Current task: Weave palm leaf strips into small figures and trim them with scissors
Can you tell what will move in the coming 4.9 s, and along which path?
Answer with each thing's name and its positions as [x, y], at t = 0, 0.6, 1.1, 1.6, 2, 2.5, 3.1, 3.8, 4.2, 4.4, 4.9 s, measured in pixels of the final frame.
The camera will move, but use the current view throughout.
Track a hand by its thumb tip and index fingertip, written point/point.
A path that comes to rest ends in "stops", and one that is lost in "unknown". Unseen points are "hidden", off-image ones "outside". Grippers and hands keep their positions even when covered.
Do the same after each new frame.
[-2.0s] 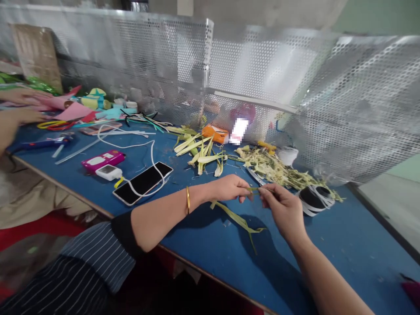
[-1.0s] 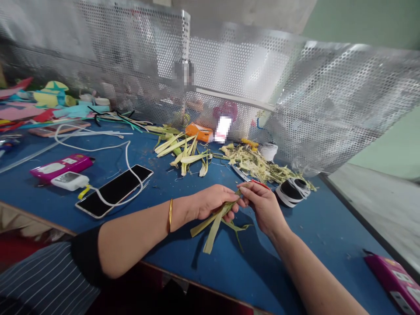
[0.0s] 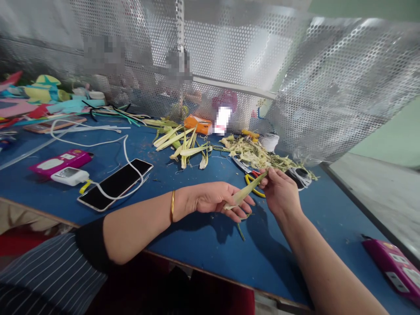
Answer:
bunch of palm leaf strips: [245, 192] [234, 205] [227, 194] [213, 179] [219, 191] [218, 201] [222, 184] [219, 181] [218, 181] [219, 181] [216, 183]
single palm leaf strip: [238, 226] [238, 226] [238, 226] [211, 202] [216, 198] hidden hidden hidden hidden hidden hidden
left hand: [242, 210]/[253, 206] [249, 191]/[252, 195] [245, 186]/[243, 199] [226, 175]/[226, 186] [231, 191]/[234, 201] [236, 192]/[237, 196] [225, 164]/[229, 166] [224, 168]/[226, 164] stops
right hand: [266, 165]/[267, 173] [252, 171]/[250, 178] [251, 172]/[249, 177] [228, 209]/[229, 209] [240, 190]/[237, 196] [241, 186]/[236, 189] [223, 194]/[227, 203] [221, 201]/[225, 208] [225, 197]/[228, 203] [226, 200]/[228, 205] [221, 199]/[227, 207]

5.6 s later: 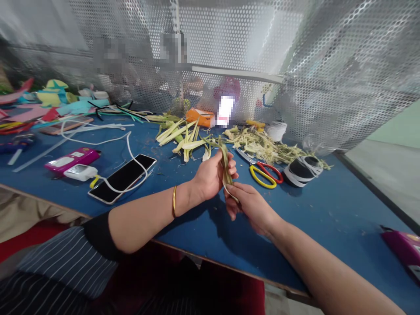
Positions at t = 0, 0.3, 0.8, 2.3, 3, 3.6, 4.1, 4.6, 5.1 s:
bunch of palm leaf strips: [226, 172] [224, 173] [221, 177] [228, 199] [225, 197] [250, 181] [251, 174] [237, 182] [242, 164]
left hand: [225, 152]/[231, 157] [230, 153]/[232, 157] [221, 149]/[220, 155] [255, 171]/[247, 184] [252, 174]/[247, 185] [258, 188]/[247, 197] [250, 185]/[245, 194] [261, 157]/[260, 172] [263, 158]/[250, 173]
right hand: [223, 184]/[230, 199] [222, 184]/[230, 200] [218, 191]/[229, 207] [257, 162]/[251, 170] [246, 168]/[247, 180] [277, 151]/[276, 156] [282, 149]/[279, 153] [265, 155]/[262, 163] [263, 157]/[263, 168]

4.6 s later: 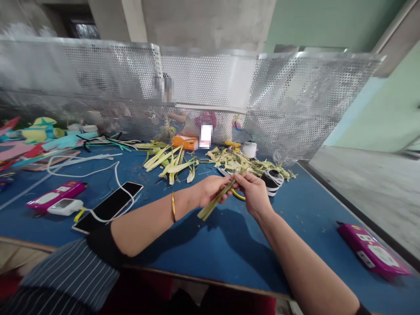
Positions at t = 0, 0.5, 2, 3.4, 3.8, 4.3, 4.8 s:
bunch of palm leaf strips: [216, 199] [219, 183] [190, 207] [195, 212] [196, 212] [195, 211] [190, 216]
scissors with red and yellow handles: [234, 187] [234, 187] [234, 183] [222, 188] stops
black spool of white wire: [272, 181] [272, 181] [272, 181] [271, 190] [267, 187] stops
piece of thin white wire: hidden hidden hidden hidden hidden [243, 217] [205, 209]
left hand: [233, 176]/[234, 188] [233, 177]/[226, 190] [205, 187]/[207, 188] [209, 190]/[210, 191] [209, 190]/[211, 191] [209, 190]/[210, 192] [214, 199]/[213, 202]
right hand: [233, 174]/[234, 181] [233, 176]/[236, 184] [243, 191]/[244, 188] [261, 186]/[263, 186] [257, 201]/[255, 203] [247, 222]/[244, 218] [203, 216]/[202, 217]

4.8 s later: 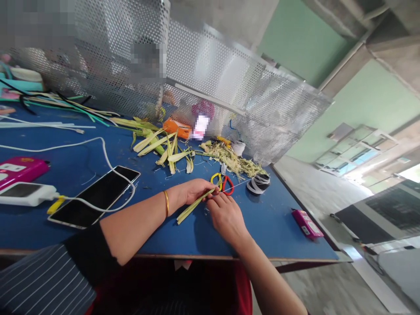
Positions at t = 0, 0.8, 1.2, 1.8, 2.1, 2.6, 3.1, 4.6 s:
bunch of palm leaf strips: [196, 204] [192, 192] [191, 192] [191, 192] [191, 193] [191, 189] [195, 188] [194, 192]
scissors with red and yellow handles: [222, 180] [221, 183] [251, 216] [237, 209] [233, 198] [239, 207] [245, 203] [245, 203]
piece of thin white wire: [211, 198] [205, 187] [205, 188] [206, 187] [205, 188] [205, 189] [217, 169] [218, 173]
left hand: [218, 189]/[219, 192] [204, 175]/[204, 176] [205, 176]/[205, 176] [206, 176]/[205, 176] [205, 176]/[205, 177] [206, 171]/[207, 173] [215, 170]/[215, 174] [211, 172]/[213, 174]
right hand: [210, 204]/[208, 205] [224, 192]/[224, 187] [247, 224]/[242, 214] [235, 196]/[230, 204] [225, 187]/[225, 195] [239, 207]/[241, 200] [220, 170]/[216, 170] [226, 169]/[224, 172]

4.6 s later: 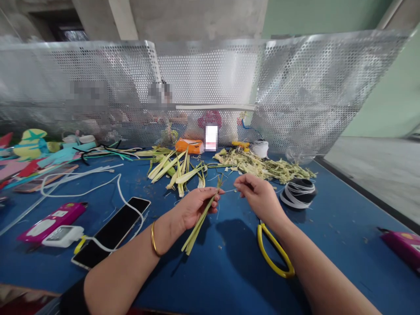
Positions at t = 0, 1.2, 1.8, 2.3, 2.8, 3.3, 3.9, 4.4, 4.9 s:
bunch of palm leaf strips: [202, 219] [202, 215] [207, 196] [199, 204] [202, 193] [200, 198] [199, 201] [206, 201] [199, 202]
piece of thin white wire: [229, 191] [233, 188] [231, 191] [225, 203] [221, 192] [219, 195] [217, 198] [228, 196] [218, 196]
left hand: [220, 191]/[223, 193] [224, 196]/[224, 203] [224, 193]/[227, 201] [222, 208]/[222, 216] [216, 186]/[220, 193] [215, 188]/[221, 194] [215, 189]/[218, 196] [225, 198]/[229, 206] [216, 191]/[221, 198]
right hand: [238, 185]/[235, 188] [245, 179]/[242, 183] [240, 185]/[238, 192] [232, 199]/[227, 208] [226, 197]/[227, 206] [222, 203]/[222, 213] [218, 209]/[216, 220] [232, 189]/[235, 192] [220, 205]/[217, 214]

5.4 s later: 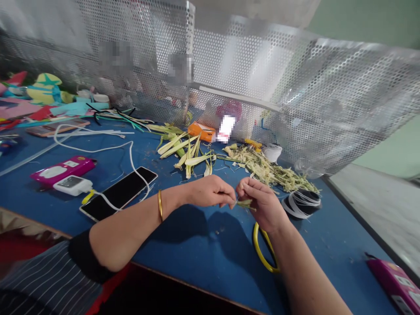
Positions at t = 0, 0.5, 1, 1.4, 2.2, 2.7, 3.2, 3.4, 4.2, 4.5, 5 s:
bunch of palm leaf strips: [217, 198] [210, 196] [206, 205] [210, 205] [210, 204] [204, 212] [203, 210] [202, 210] [204, 232] [203, 233] [202, 236]
piece of thin white wire: [236, 198] [230, 183] [232, 187] [228, 183] [232, 187] [234, 188] [228, 187] [226, 187] [219, 196] stops
left hand: [231, 202]/[231, 212] [225, 180]/[228, 188] [232, 184]/[230, 188] [227, 180]/[230, 182] [226, 182]/[229, 184] [226, 190]/[231, 189] [225, 185]/[226, 186] [225, 187]/[224, 188] [216, 199]/[215, 202] [217, 196]/[216, 200] [219, 197]/[218, 200]
right hand: [241, 184]/[243, 192] [238, 182]/[237, 189] [242, 181]/[239, 188] [231, 188]/[225, 186] [233, 187]/[232, 191] [234, 186]/[236, 191] [230, 190]/[231, 199] [229, 189]/[229, 196] [224, 188]/[225, 200] [223, 193]/[223, 204] [223, 192]/[225, 202]

